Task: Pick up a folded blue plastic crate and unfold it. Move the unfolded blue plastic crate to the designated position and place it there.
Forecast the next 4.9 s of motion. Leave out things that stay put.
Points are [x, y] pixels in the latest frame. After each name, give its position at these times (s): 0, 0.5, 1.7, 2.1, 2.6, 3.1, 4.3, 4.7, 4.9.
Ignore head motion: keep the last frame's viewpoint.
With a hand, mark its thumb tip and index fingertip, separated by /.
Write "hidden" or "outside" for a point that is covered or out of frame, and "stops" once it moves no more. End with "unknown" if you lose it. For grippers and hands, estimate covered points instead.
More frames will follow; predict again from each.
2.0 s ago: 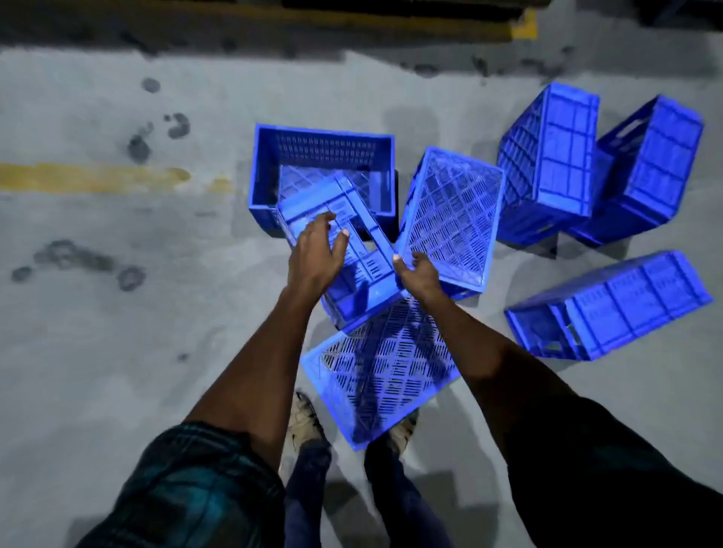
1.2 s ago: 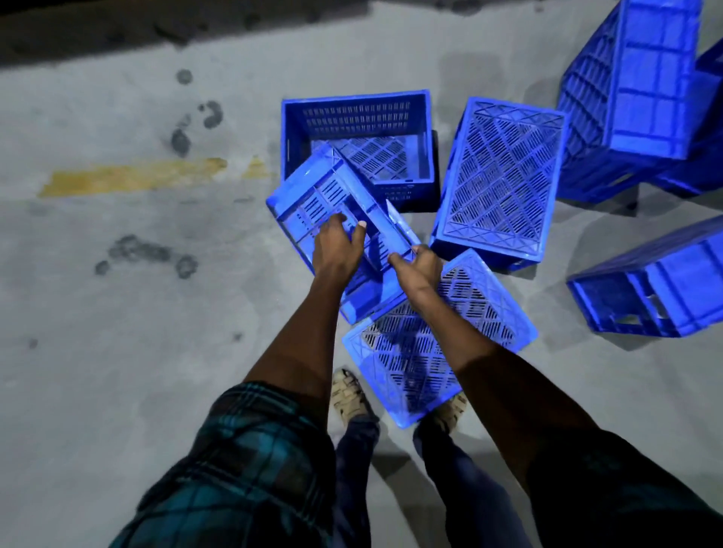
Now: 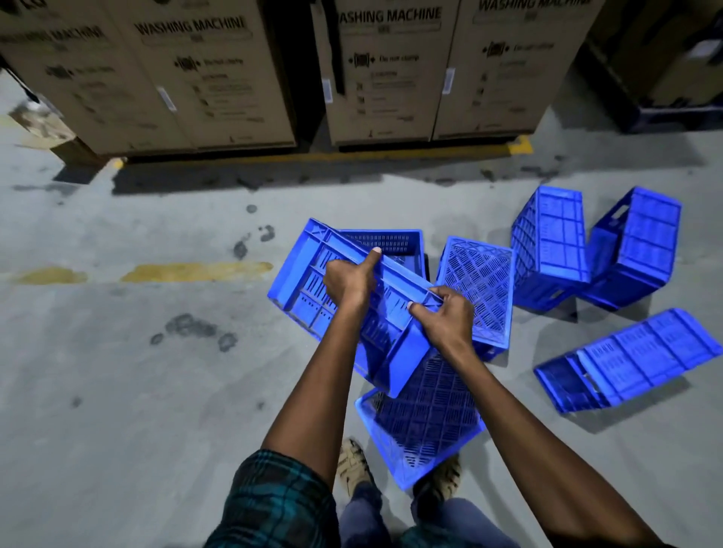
blue plastic crate: [356, 303] [343, 307] [394, 271] [376, 265] [350, 308] [255, 292] [240, 184] [242, 149] [251, 138]
left hand: [381, 242]/[368, 277] [371, 265]/[358, 272] [287, 252]/[272, 264] [254, 271]/[240, 278] [201, 318]/[199, 350] [125, 292]/[134, 312] [157, 181]/[147, 184] [171, 141]/[166, 147] [186, 128]/[181, 134]
right hand: [410, 304]/[422, 298] [380, 307]/[387, 315] [498, 264]/[558, 280] [504, 282]/[506, 292] [485, 267]/[489, 282] [376, 256]/[388, 267] [318, 160]/[331, 169] [309, 129]/[322, 142] [317, 124]/[329, 136]

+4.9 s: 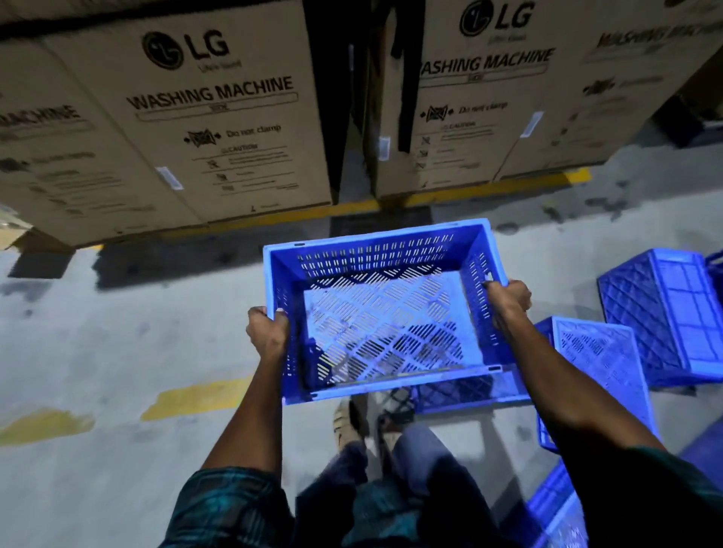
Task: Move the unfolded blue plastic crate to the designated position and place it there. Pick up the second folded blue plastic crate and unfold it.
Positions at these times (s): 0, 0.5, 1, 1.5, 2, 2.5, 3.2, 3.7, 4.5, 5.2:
blue plastic crate: [386, 314] [401, 272] [385, 267] [371, 272] [365, 274] stops
left hand: [279, 309]/[268, 313] [318, 263]/[310, 268] [323, 264]/[317, 267] [325, 264]/[317, 272] [325, 261]/[315, 274] [350, 257]/[332, 255] [379, 251]/[374, 255] [424, 292]/[425, 290] [480, 348]/[473, 344] [471, 347]/[460, 344]
right hand: [483, 282]/[491, 290] [475, 248]/[479, 255] [436, 250]/[440, 250] [413, 255]/[417, 258] [408, 257]/[412, 260] [398, 263]/[409, 251] [433, 260]/[450, 243] [473, 350]/[502, 347] [561, 401]/[582, 389] [547, 358]/[559, 353]

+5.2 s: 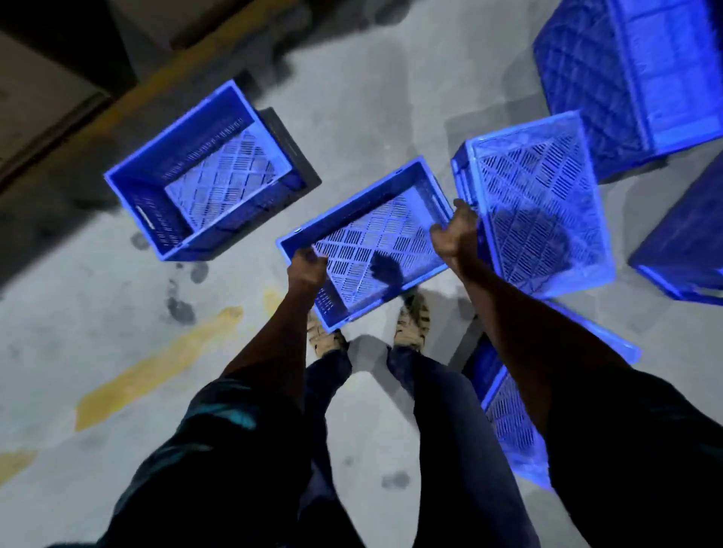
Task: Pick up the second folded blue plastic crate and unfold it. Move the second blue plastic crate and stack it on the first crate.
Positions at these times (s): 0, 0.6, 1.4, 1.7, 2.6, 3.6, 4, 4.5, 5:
blue plastic crate: [371, 244] [371, 245] [365, 261] [341, 279] [207, 253] [176, 169] [181, 173] [174, 170] [185, 168]
left hand: [325, 258]/[315, 256] [321, 271]/[296, 277] [291, 292]/[276, 303] [227, 314]/[232, 336] outside/[16, 314] [49, 196]/[40, 196] [63, 200]/[50, 202] [62, 198]/[44, 199] [71, 199]/[58, 201]
right hand: [434, 231]/[455, 214] [429, 229]/[450, 208] [431, 209]/[456, 203] [427, 205]/[455, 205] [237, 152]/[257, 166] [196, 95]/[211, 80] [207, 120]/[214, 98] [206, 114]/[207, 89] [210, 116]/[229, 97]

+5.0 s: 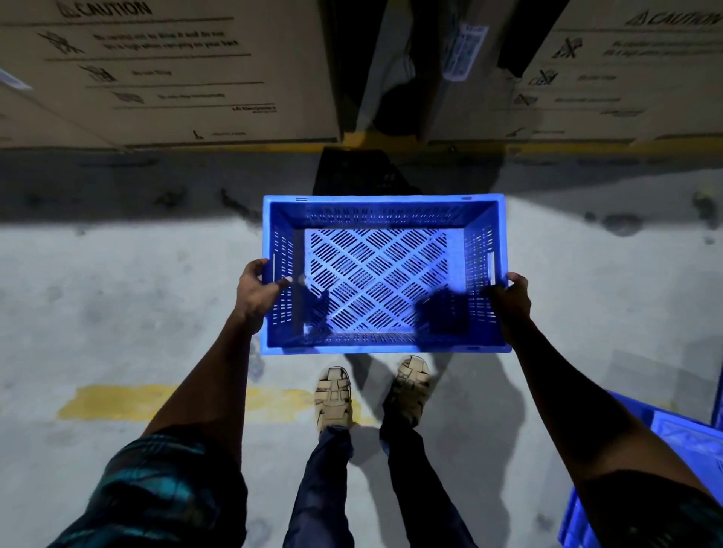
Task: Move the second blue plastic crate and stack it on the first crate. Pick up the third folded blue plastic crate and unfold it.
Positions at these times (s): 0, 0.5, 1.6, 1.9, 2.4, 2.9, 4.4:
blue plastic crate: [384, 276] [385, 279] [384, 297] [387, 308] [367, 279] [382, 272] [364, 246]
left hand: [290, 281]/[270, 266] [300, 288]/[280, 273] [297, 307]/[287, 311] [293, 314]/[290, 319] [271, 281]/[266, 283] [293, 272]/[287, 274] [463, 515]/[453, 492]
right hand: [483, 291]/[506, 278] [474, 303]/[503, 285] [474, 324]/[507, 318] [482, 324]/[506, 326] [475, 283]/[490, 289] [494, 282]/[503, 277] outside

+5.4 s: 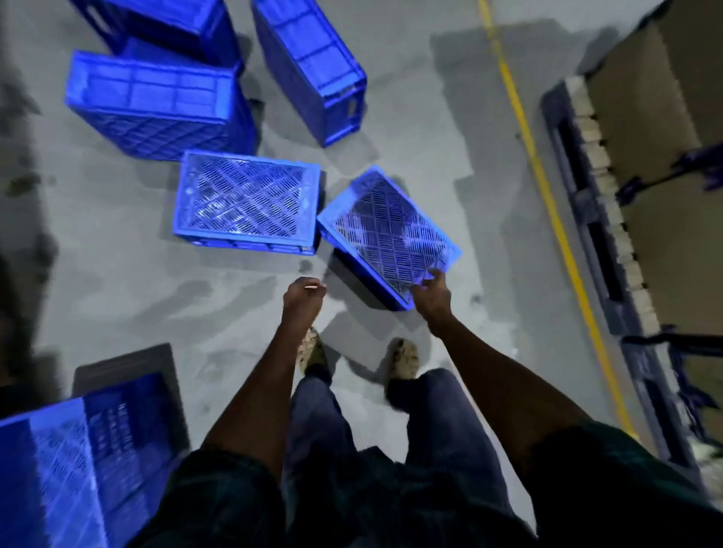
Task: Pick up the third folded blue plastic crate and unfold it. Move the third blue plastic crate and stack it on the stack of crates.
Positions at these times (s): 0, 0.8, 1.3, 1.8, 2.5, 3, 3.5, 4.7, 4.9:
blue plastic crate: [389, 237] [392, 235] [384, 236] [401, 244] [403, 268] [394, 238] [395, 236] [394, 265] [361, 272]
left hand: [328, 291]/[326, 290] [413, 283]/[401, 290] [413, 291]/[411, 295] [405, 284]/[387, 297] [378, 254]/[352, 255] [382, 265]/[362, 271] [376, 275]/[360, 273] [323, 321]/[293, 334] [290, 331]/[255, 353]
right hand: [414, 287]/[430, 276] [454, 262]/[463, 256] [446, 252]/[458, 252] [462, 252]/[463, 257] [459, 231]/[459, 225] [427, 266]/[425, 245] [408, 265]/[405, 257] [483, 218]/[508, 243] [483, 205]/[501, 230]

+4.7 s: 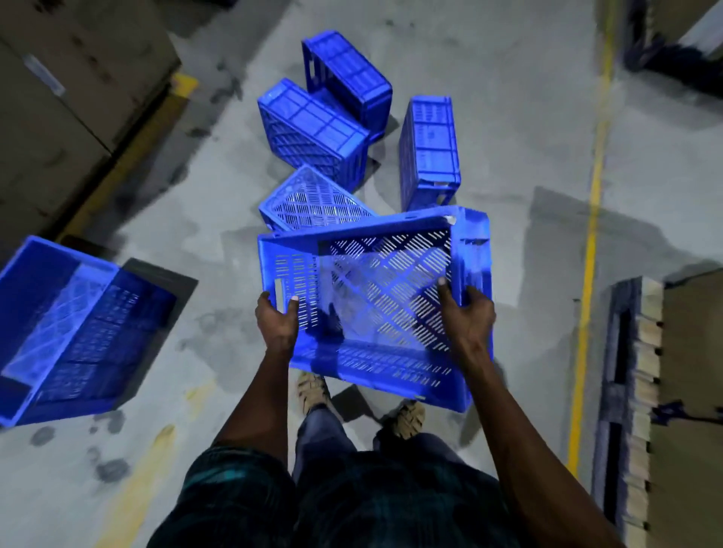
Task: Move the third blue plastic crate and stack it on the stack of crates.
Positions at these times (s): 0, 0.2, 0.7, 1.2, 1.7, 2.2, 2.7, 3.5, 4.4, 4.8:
blue plastic crate: [378, 303] [348, 292] [312, 287] [254, 302] [188, 306] [157, 292] [66, 318] outside outside outside
left hand: [296, 300]/[270, 298] [269, 290]/[236, 291] [210, 304]/[200, 316] [137, 328]/[138, 337] outside/[40, 364] [27, 383]/[38, 396] outside outside outside outside
right hand: [442, 278]/[451, 307] [441, 263]/[448, 291] [407, 243]/[415, 268] [347, 240]/[356, 262] [281, 235]/[290, 246] [217, 197]/[232, 207] [103, 208]/[117, 206] outside outside/[2, 221] outside

